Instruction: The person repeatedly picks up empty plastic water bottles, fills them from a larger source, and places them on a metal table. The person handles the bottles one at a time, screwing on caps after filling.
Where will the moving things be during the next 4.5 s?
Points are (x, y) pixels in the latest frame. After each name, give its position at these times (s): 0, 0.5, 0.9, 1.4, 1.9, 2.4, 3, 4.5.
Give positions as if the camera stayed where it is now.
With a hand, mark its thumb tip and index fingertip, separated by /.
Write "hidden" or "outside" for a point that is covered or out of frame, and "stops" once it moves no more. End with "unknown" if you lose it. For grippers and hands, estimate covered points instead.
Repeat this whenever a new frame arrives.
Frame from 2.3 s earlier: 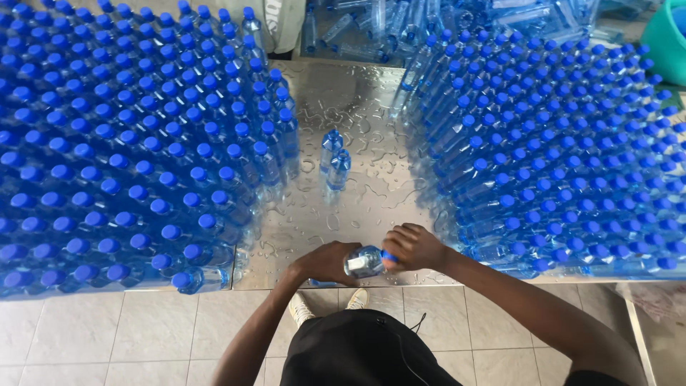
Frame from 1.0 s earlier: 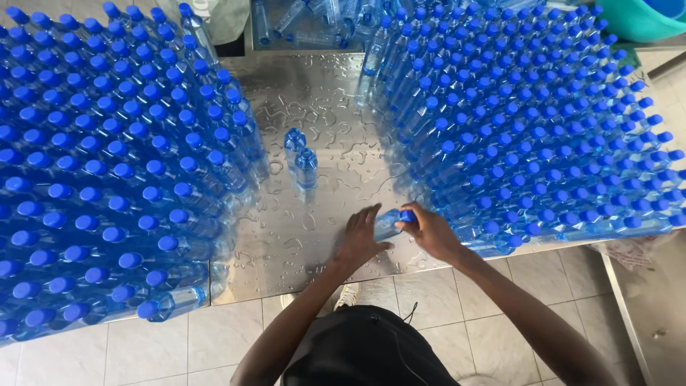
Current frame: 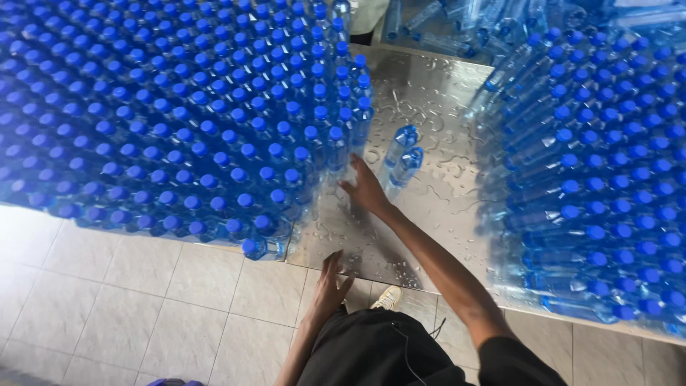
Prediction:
blue-capped plastic water bottle: (336, 152) (359, 198) (382, 234) (403, 241) (409, 251) (413, 252) (406, 287) (508, 256)
left hand: (352, 278)/(341, 252) (351, 261)/(336, 231) (399, 254)/(391, 215) (403, 258)/(409, 232) (410, 263)/(415, 239) (414, 267)/(419, 242) (410, 308)/(428, 283) (501, 281)/(503, 229)
right hand: (339, 183)/(352, 157) (350, 210)/(369, 184) (401, 237)/(390, 222) (436, 248)/(443, 230) (449, 259)/(453, 244) (451, 263)/(459, 242) (441, 305)/(458, 284) (525, 255)/(530, 243)

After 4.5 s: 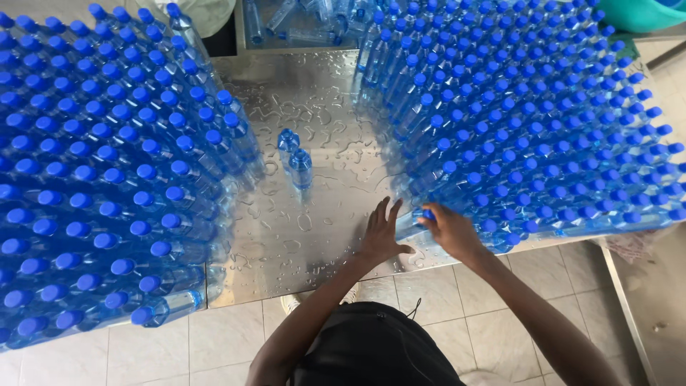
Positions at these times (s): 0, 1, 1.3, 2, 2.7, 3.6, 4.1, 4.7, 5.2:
blue-capped plastic water bottle: (242, 142) (242, 142) (250, 140) (297, 255) (301, 270) stops
uncapped plastic water bottle: (300, 169) (300, 169) (300, 169) (300, 169) (301, 168) (359, 255) (358, 258) (357, 258) (346, 228)
left hand: (412, 249)/(399, 202) (218, 325)/(208, 324) (248, 322)/(246, 315) (309, 269)/(271, 229) (328, 266)/(313, 255) (303, 261)/(292, 249) (307, 266)/(296, 253) (307, 263)/(297, 251) (325, 267)/(318, 253)
right hand: (422, 220)/(424, 207) (252, 187)/(258, 164) (250, 160)/(257, 136) (316, 254)/(315, 226) (291, 176)/(306, 154) (367, 269)/(360, 236) (360, 274)/(357, 240) (363, 273)/(355, 239) (338, 245)/(344, 210)

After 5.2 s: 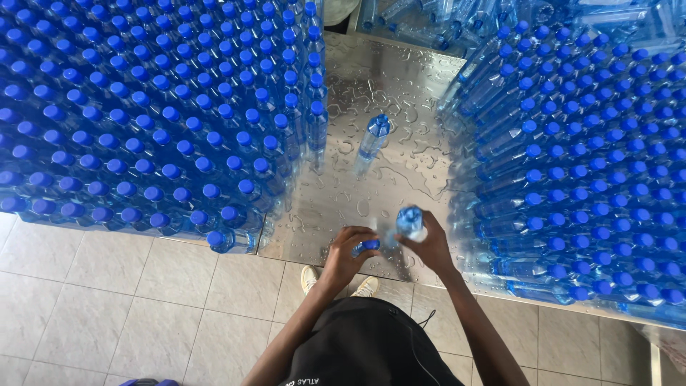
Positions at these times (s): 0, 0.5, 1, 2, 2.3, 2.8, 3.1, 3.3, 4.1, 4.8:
blue-capped plastic water bottle: (364, 247) (363, 245) (365, 243) (374, 240) (376, 241) (378, 244) (384, 250) (385, 248) (401, 255) (426, 254)
uncapped plastic water bottle: (409, 224) (381, 181) stops
left hand: (380, 253)/(378, 238) (377, 251)/(375, 228) (382, 267)/(360, 216) (385, 252)/(379, 221) (383, 252)/(389, 224) (381, 259)/(397, 230) (382, 264)/(401, 235) (386, 264)/(402, 233) (410, 268)/(415, 243) (428, 270)/(443, 245)
right hand: (394, 238)/(409, 207) (366, 189)/(392, 166) (372, 235)/(360, 229) (386, 243)/(382, 225) (400, 232)/(420, 252) (412, 243)/(426, 253) (413, 264)/(423, 246) (412, 241)/(428, 252) (435, 243)/(447, 266) (465, 259)/(466, 263)

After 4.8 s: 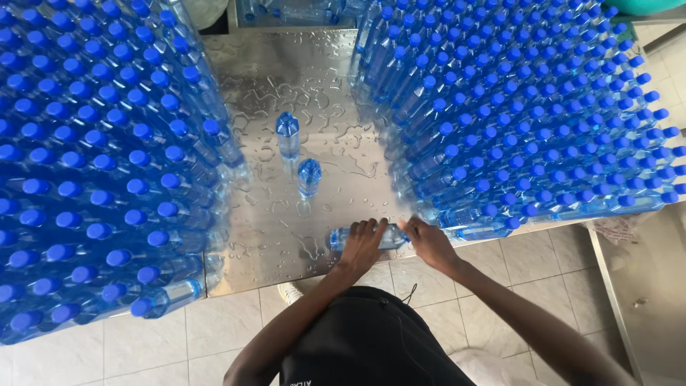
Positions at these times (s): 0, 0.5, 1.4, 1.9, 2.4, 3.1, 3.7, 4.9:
blue-capped plastic water bottle: (371, 237) (448, 215) hidden hidden hidden hidden hidden hidden
blue-capped plastic water bottle: (224, 146) (224, 146) (241, 187) (280, 216) (310, 240) (303, 241) (297, 247) (297, 233)
left hand: (379, 249)/(385, 222) (356, 246)/(353, 221) (265, 284)/(252, 267) (309, 225)/(285, 197) (324, 247)/(318, 225) (305, 252)/(301, 244) (305, 255)/(297, 243) (308, 249)/(299, 225)
right hand: (405, 230)/(409, 232) (442, 212)/(459, 192) (236, 197)/(247, 166) (297, 216)/(277, 207) (338, 212)/(357, 230) (354, 223)/(355, 218) (331, 220)/(327, 224) (328, 223)/(325, 211)

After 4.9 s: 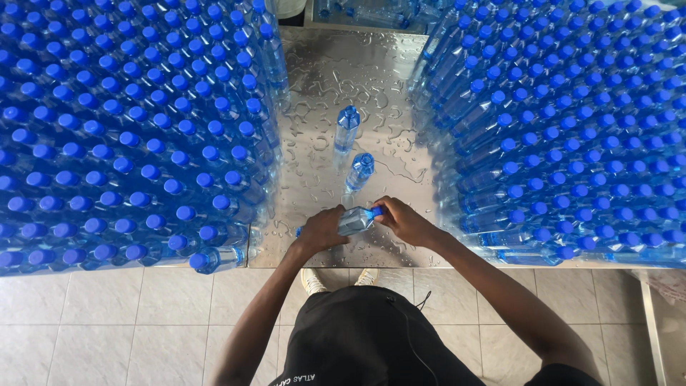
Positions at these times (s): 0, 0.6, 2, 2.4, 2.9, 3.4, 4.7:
blue-capped plastic water bottle: (345, 223) (360, 250) (413, 250) (441, 258) (495, 243) hidden hidden
blue-capped plastic water bottle: (219, 258) (219, 258) (219, 258) (219, 258) (219, 258) (219, 258) (335, 240)
left hand: (352, 241)/(345, 216) (372, 274)/(382, 246) (415, 271)/(413, 240) (445, 276)/(444, 247) (403, 262)/(399, 230) (306, 277)/(299, 260) (353, 250)/(346, 219)
right hand: (376, 219)/(374, 207) (386, 247)/(400, 228) (434, 236)/(440, 247) (449, 256)/(460, 246) (493, 251)/(522, 236) (289, 224)/(288, 206) (363, 230)/(396, 244)

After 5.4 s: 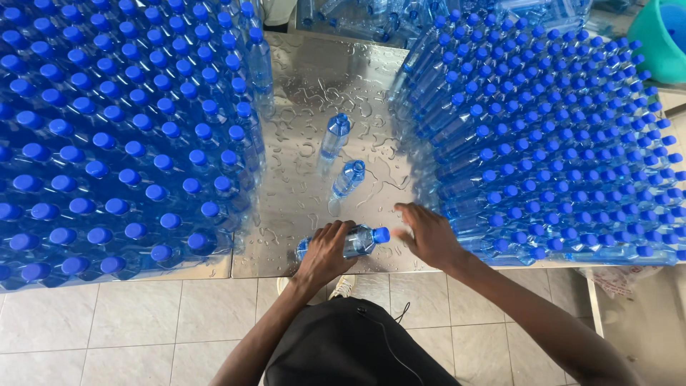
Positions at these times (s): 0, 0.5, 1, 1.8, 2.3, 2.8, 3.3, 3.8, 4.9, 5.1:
blue-capped plastic water bottle: (345, 243) (330, 254) (338, 272) (377, 266) (399, 218) (446, 150) hidden hidden hidden hidden
blue-capped plastic water bottle: (211, 244) (211, 244) (211, 244) (211, 244) (211, 244) (211, 244) (211, 244) (228, 252) (314, 234) (315, 232)
left hand: (354, 258)/(354, 226) (340, 272)/(347, 241) (345, 291)/(349, 261) (383, 276)/(391, 257) (409, 226)/(405, 204) (364, 258)/(360, 231) (225, 280)/(198, 269) (222, 283)/(209, 262) (312, 244)/(296, 227) (314, 243)/(298, 226)
right hand: (394, 226)/(391, 225) (367, 254)/(378, 252) (363, 263)/(379, 275) (412, 256)/(419, 281) (423, 199)/(423, 205) (446, 133)/(460, 123) (241, 265)/(243, 235) (222, 263)/(237, 237) (314, 242)/(317, 231) (315, 242)/(318, 229)

